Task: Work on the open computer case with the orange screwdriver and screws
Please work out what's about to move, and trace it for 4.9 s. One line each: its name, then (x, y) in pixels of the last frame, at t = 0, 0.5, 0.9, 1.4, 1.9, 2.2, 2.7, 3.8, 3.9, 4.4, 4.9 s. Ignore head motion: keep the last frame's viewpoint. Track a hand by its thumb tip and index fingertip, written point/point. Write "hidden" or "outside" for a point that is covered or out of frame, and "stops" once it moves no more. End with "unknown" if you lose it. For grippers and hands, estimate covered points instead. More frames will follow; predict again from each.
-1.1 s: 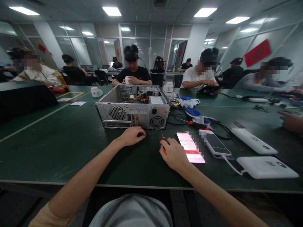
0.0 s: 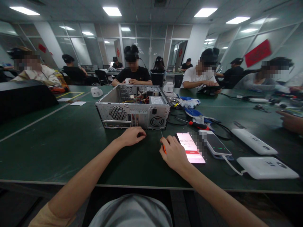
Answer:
left hand: (144, 136)/(145, 136) (144, 136)/(145, 137) (145, 138)/(145, 137) (145, 138)/(145, 137) (145, 138)/(145, 138) (145, 138)/(145, 138) (145, 137)/(145, 137) (160, 138)/(164, 133) (161, 139)/(165, 133) (159, 139)/(165, 132) (157, 137)/(164, 131)

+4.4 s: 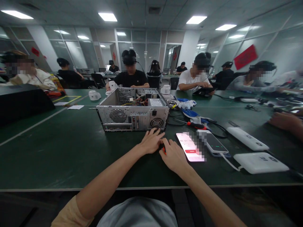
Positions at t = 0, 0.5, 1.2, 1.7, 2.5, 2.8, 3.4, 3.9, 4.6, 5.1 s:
orange and black screwdriver: (163, 146) (163, 142) (163, 141) (164, 142) (150, 132) (148, 134) (151, 132) stops
left hand: (159, 140)/(164, 133) (157, 138)/(163, 132) (144, 140)/(144, 136) (143, 139)/(144, 135) (145, 139)/(146, 139) (139, 129)/(141, 130) (143, 115)/(142, 120) (140, 115)/(139, 119) (142, 116)/(141, 121) (141, 117)/(141, 120)
right hand: (163, 148)/(162, 144) (163, 144)/(165, 144) (164, 143)/(166, 149) (166, 144)/(167, 150) (154, 134)/(155, 135) (150, 135)/(151, 138) (154, 134)/(153, 136) stops

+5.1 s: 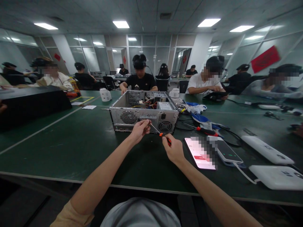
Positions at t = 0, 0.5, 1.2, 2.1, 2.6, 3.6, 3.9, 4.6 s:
left hand: (151, 120)/(150, 123) (149, 119)/(149, 121) (150, 120)/(150, 122) (151, 122)/(151, 125) (149, 121)/(149, 121) (153, 115)/(153, 118) (162, 114)/(162, 116) (164, 116)/(163, 115)
right hand: (163, 137)/(162, 141) (165, 136)/(164, 141) (167, 136)/(166, 141) (166, 136)/(166, 142) (163, 138)/(163, 136) (163, 145)/(160, 144) (160, 146)/(159, 143) (162, 137)/(160, 137)

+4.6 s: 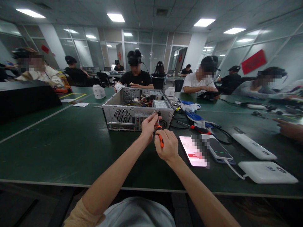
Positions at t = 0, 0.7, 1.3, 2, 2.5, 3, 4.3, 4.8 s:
left hand: (160, 114)/(159, 113) (158, 115)/(158, 114) (158, 114)/(157, 113) (157, 113)/(157, 114) (154, 120)/(158, 120) (158, 125)/(161, 124) stops
right hand: (157, 135)/(155, 136) (157, 131)/(153, 132) (150, 133)/(151, 131) (149, 138)/(149, 129) (150, 140)/(151, 134) (152, 137)/(160, 134) (152, 137)/(156, 134) (156, 133)/(160, 136)

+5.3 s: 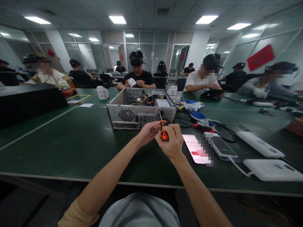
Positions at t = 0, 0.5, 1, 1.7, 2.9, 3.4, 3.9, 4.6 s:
right hand: (162, 132)/(161, 133) (162, 132)/(160, 131) (161, 134)/(157, 128) (162, 135)/(160, 128) (163, 125)/(159, 124) (161, 131)/(160, 125) (164, 127)/(158, 126) (160, 126)/(161, 124)

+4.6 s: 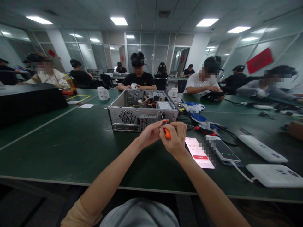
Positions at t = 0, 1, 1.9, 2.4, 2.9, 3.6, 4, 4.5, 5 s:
orange and black screwdriver: (165, 125) (161, 130) (165, 128) (164, 128) (166, 127) (168, 127) (168, 127) (165, 127) (162, 127)
right hand: (162, 129)/(163, 127) (156, 137)/(156, 132) (162, 130)/(165, 132) (161, 131)/(165, 132) (164, 131)/(167, 130) (167, 129)/(165, 126) (166, 126)/(163, 126) (162, 128)/(165, 127) (156, 133)/(162, 128)

